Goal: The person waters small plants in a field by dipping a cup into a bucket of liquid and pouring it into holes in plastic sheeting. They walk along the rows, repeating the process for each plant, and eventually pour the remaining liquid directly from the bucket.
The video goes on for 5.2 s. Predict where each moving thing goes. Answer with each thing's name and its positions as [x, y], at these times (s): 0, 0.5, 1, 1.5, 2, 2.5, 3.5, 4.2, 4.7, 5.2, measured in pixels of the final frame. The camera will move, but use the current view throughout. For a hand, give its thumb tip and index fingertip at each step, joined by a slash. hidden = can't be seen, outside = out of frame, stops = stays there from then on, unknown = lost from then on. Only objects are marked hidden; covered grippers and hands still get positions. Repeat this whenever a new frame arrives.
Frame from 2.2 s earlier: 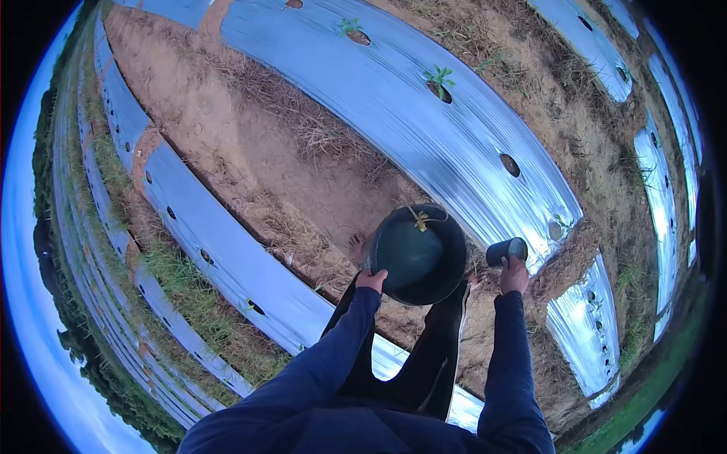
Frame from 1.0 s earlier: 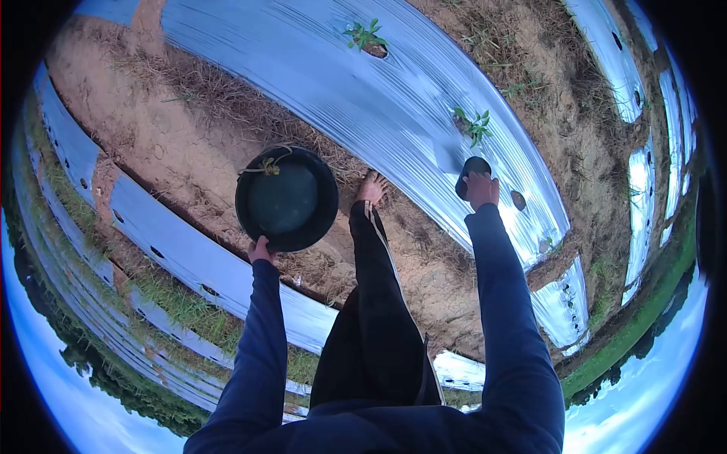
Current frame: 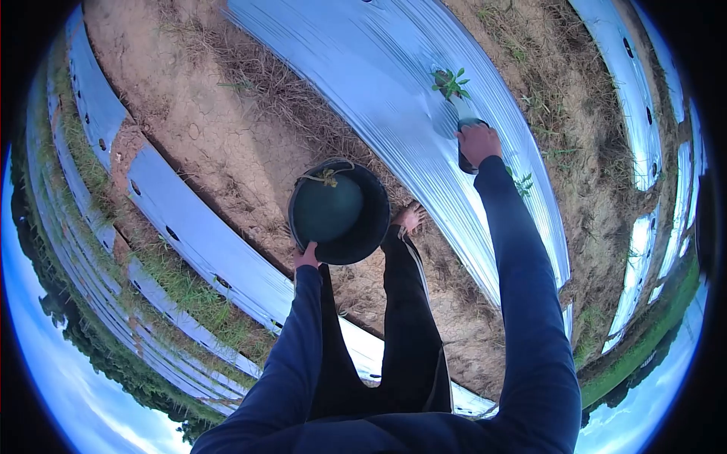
black plastic bucket: [338, 212] [302, 179] [175, 107] [153, 52] [168, 23] [159, 34] [148, 24] [146, 23] [107, 25] hidden
small black cup: [473, 145] [409, 145] [231, 57] outside outside outside outside outside [143, 34] outside
left hand: [313, 240]/[310, 241] [272, 204]/[272, 202] [160, 137]/[162, 141] [130, 78]/[130, 82] [144, 46]/[142, 49] [133, 55]/[131, 57] [133, 40]/[136, 44] [131, 40]/[131, 46] [96, 41]/[98, 42] unknown
right hand: [458, 134]/[468, 138] [402, 150]/[415, 157] [225, 58]/[239, 59] outside outside outside outside outside [134, 39]/[147, 34] [99, 23]/[103, 20]

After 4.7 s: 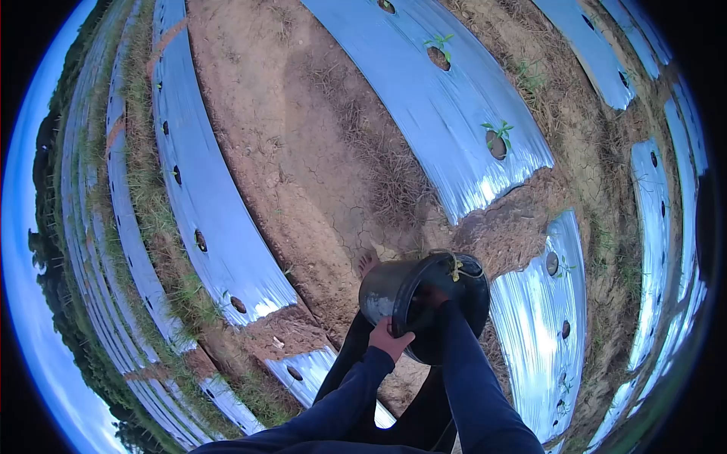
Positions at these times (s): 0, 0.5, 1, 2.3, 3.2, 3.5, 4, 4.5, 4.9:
black plastic bucket: [423, 304] [292, 167] [316, 76] [312, 69] [284, 21] outside outside outside outside
small black cup: [423, 297] [394, 188] [342, 38] [397, 11] outside outside outside outside outside
left hand: [410, 335]/[400, 323] [287, 194]/[277, 192] [279, 88]/[275, 95] [278, 69]/[273, 73] [256, 32]/[255, 37] outside/[238, 1] outside outside outside
right hand: [412, 300]/[416, 287] [320, 181]/[326, 178] [333, 53]/[333, 48] [387, 10]/[396, 14] outside outside outside outside outside

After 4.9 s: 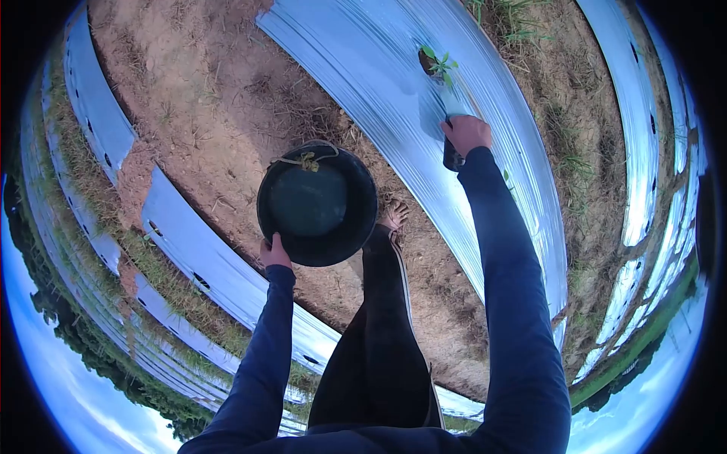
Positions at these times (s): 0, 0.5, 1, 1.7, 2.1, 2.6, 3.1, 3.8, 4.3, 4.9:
black plastic bucket: [317, 204] [308, 190] [287, 191] [287, 183] [232, 152] [85, 69] outside outside [146, 6] outside
small black cup: [456, 143] [436, 102] [352, 9] [326, 3] [270, 169] [171, 43] hidden outside outside hidden
left hand: [274, 232]/[277, 234] [261, 211]/[265, 223] [246, 210]/[248, 224] [258, 212]/[254, 219] [218, 193]/[212, 192] [73, 107]/[77, 110] [106, 26]/[106, 30] [126, 20]/[127, 25] [118, 25]/[118, 28] [121, 1]/[122, 4]
right hand: [443, 125]/[456, 131] [418, 86]/[435, 92] outside [309, 7]/outside [258, 162]/[274, 154] [176, 60]/[188, 55] unknown

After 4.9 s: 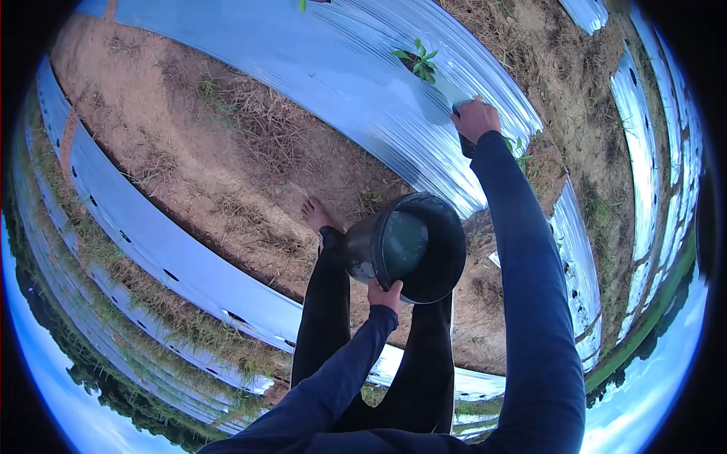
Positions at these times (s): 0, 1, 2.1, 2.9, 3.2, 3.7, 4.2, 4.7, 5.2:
black plastic bucket: [407, 247] [175, 101] [190, 100] [133, 98] [68, 117] [56, 78] [99, 48] [99, 57] [98, 55]
small black cup: [468, 127] [329, 5] outside [119, 86] [89, 77] [58, 69] outside outside hidden
left hand: [399, 283]/[388, 278] [155, 144]/[152, 148] [166, 140]/[164, 141] [121, 125]/[122, 130] [58, 150]/[60, 152] [48, 101]/[50, 103] [82, 70]/[84, 72] [80, 79]/[81, 82] [81, 76]/[82, 80]
right hand: [453, 116]/[466, 118] [311, 4]/[328, 3] outside [113, 86]/[129, 72] [118, 122]/[130, 115] [56, 80]/[58, 75] [104, 2]/outside outside unknown

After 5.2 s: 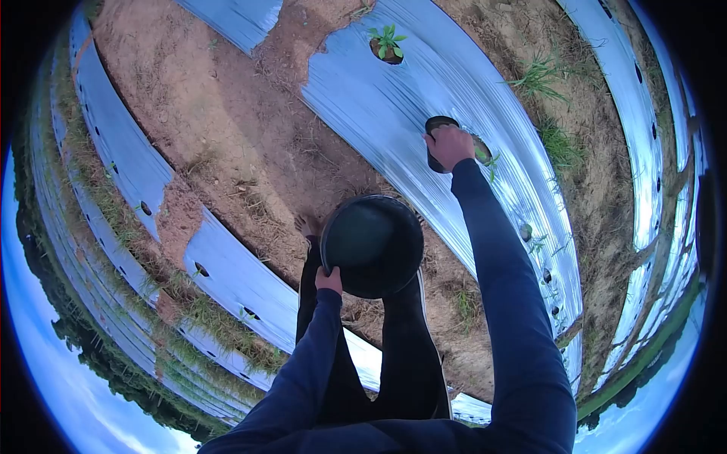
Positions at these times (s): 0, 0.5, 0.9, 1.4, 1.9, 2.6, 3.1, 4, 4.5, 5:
black plastic bucket: [371, 246] [339, 211] [232, 124] [165, 68] [167, 59] [126, 50] [80, 48] [131, 10] stops
small black cup: [441, 143] [400, 93] [342, 56] outside outside [128, 53] [137, 14] outside outside outside
left hand: [335, 266]/[331, 266] [305, 239]/[304, 240] [200, 165]/[205, 166] [141, 105]/[144, 108] [137, 90]/[140, 93] [109, 74]/[108, 76] [68, 69]/[70, 69] [111, 25]/[111, 28] [114, 18]/[114, 21] [113, 25]/[113, 27]
right hand: [427, 137]/[439, 142] [382, 77]/[398, 79] [322, 47]/[351, 52] outside outside [125, 48]/[139, 45] [126, 54]/[138, 49] outside outside outside

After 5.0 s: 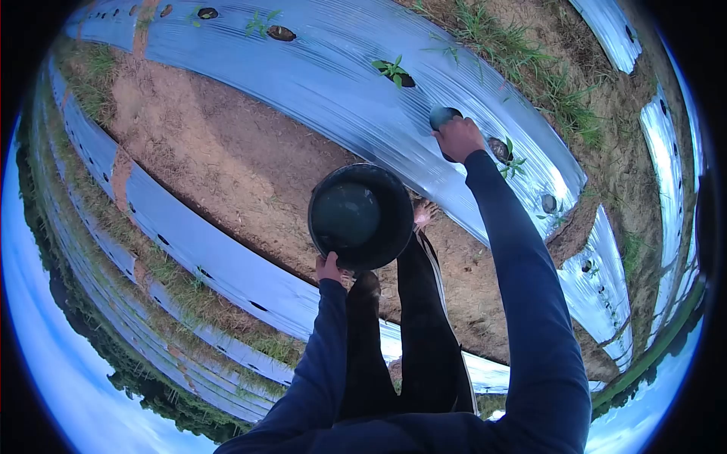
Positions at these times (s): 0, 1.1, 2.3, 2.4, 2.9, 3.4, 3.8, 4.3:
black plastic bucket: [361, 217] [199, 172] [155, 105] [145, 103] [107, 94] [123, 91] stops
small black cup: [448, 131] [272, 77] [197, 32] [195, 29] [187, 19] [155, 10] [140, 18] [124, 59]
left hand: [334, 252]/[331, 253] [181, 208]/[184, 206] [133, 141]/[137, 142] [124, 139]/[127, 139] [92, 125]/[93, 126] [109, 116]/[110, 118] [109, 116]/[111, 117] [107, 108]/[109, 112]
right hand: [436, 133]/[448, 136] [257, 74]/[279, 73] [189, 38]/[198, 34] [188, 34]/[197, 29] [180, 25]/[188, 20] [151, 16]/[157, 10] [138, 20]/[141, 15] [118, 69]/[125, 64]

